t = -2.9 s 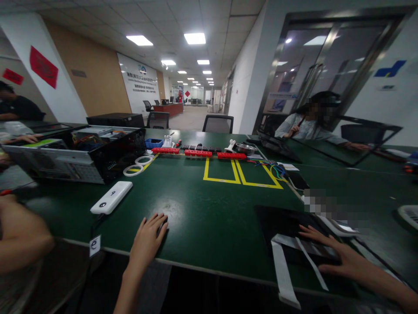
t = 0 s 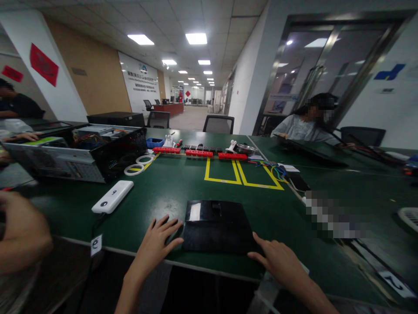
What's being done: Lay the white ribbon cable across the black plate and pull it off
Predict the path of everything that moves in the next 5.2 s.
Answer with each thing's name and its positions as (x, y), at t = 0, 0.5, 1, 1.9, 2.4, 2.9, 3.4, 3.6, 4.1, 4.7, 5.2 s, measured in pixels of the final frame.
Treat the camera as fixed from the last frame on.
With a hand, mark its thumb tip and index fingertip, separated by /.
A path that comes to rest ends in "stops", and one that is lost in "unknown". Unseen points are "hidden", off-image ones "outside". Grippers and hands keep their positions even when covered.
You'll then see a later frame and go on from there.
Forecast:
black plastic plate: (217, 225) (214, 220) (214, 220) (214, 220) (214, 220) (214, 220) (214, 220) (214, 220) (263, 223) (292, 228) (293, 230)
white ribbon cable: (278, 278) (266, 290) (225, 246) (211, 228) (212, 228) (212, 228) (210, 227) (210, 228) (263, 230) (293, 236) (294, 236)
left hand: (181, 239)/(183, 223) (185, 239)/(184, 219) (199, 256)/(203, 226) (196, 232)/(196, 223) (225, 258)/(221, 233) (219, 253)/(220, 233) (169, 222)/(172, 215) stops
right hand: (253, 251)/(252, 235) (258, 293)/(251, 268) (242, 231)/(246, 232) (229, 228)/(227, 226) (229, 228)/(228, 227) (228, 230)/(227, 227) (214, 234)/(211, 214) (214, 232)/(210, 215) (267, 226)/(261, 219) (300, 233)/(293, 226) (311, 241)/(316, 239)

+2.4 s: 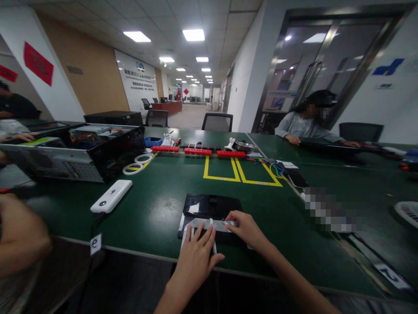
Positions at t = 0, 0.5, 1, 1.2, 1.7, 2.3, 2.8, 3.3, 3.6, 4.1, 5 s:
black plastic plate: (212, 216) (212, 216) (212, 217) (212, 218) (261, 219) (290, 224) (291, 225) (291, 225) (291, 225) (291, 226) (225, 216)
white ribbon cable: (210, 225) (210, 225) (209, 224) (209, 225) (261, 226) (291, 231) (292, 232) (318, 239) (358, 265) (345, 272) (258, 260)
left hand: (223, 255)/(220, 230) (218, 250)/(218, 230) (168, 220)/(170, 213) stops
right hand: (227, 225)/(227, 224) (227, 226)/(225, 224) (212, 230)/(209, 212) (212, 229)/(209, 213) (265, 222)/(259, 215) (298, 229)/(291, 222) (309, 236)/(313, 234) (336, 247)/(339, 248) (372, 254)/(363, 253) (334, 247)/(332, 237) (251, 238)/(258, 223)

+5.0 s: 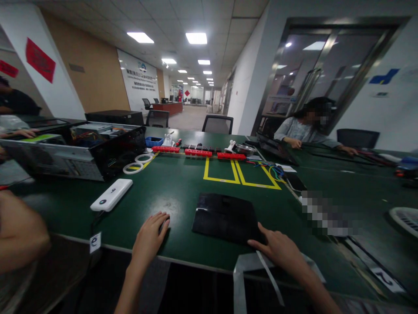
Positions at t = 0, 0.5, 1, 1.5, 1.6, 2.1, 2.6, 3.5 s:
black plastic plate: (225, 217) (215, 216) (217, 216) (217, 216) (217, 216) (217, 216) (217, 216) (223, 217)
white ribbon cable: (257, 261) (249, 257) (231, 282) (215, 225) (214, 224) (213, 224) (214, 224) (218, 224)
left hand: (169, 222)/(171, 216) (170, 222)/(171, 216) (218, 285)/(222, 259) (202, 213)/(206, 204) (203, 212)/(207, 206) (207, 222)/(212, 214) (229, 268)/(221, 227) (175, 223)/(176, 214)
right hand: (251, 239)/(258, 224) (242, 236)/(246, 220) (242, 289)/(231, 259) (233, 225)/(233, 222) (231, 225)/(231, 222) (229, 226)/(230, 224) (231, 226)/(232, 223) (222, 225)/(213, 214)

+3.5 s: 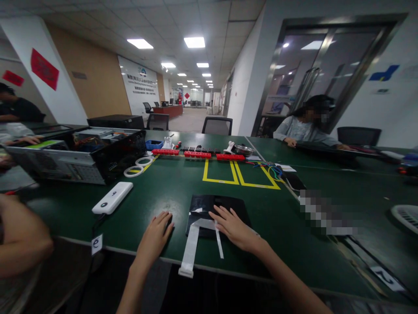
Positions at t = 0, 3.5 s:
black plastic plate: (218, 217) (271, 221)
right hand: (216, 224)/(209, 214) (301, 230)/(291, 223)

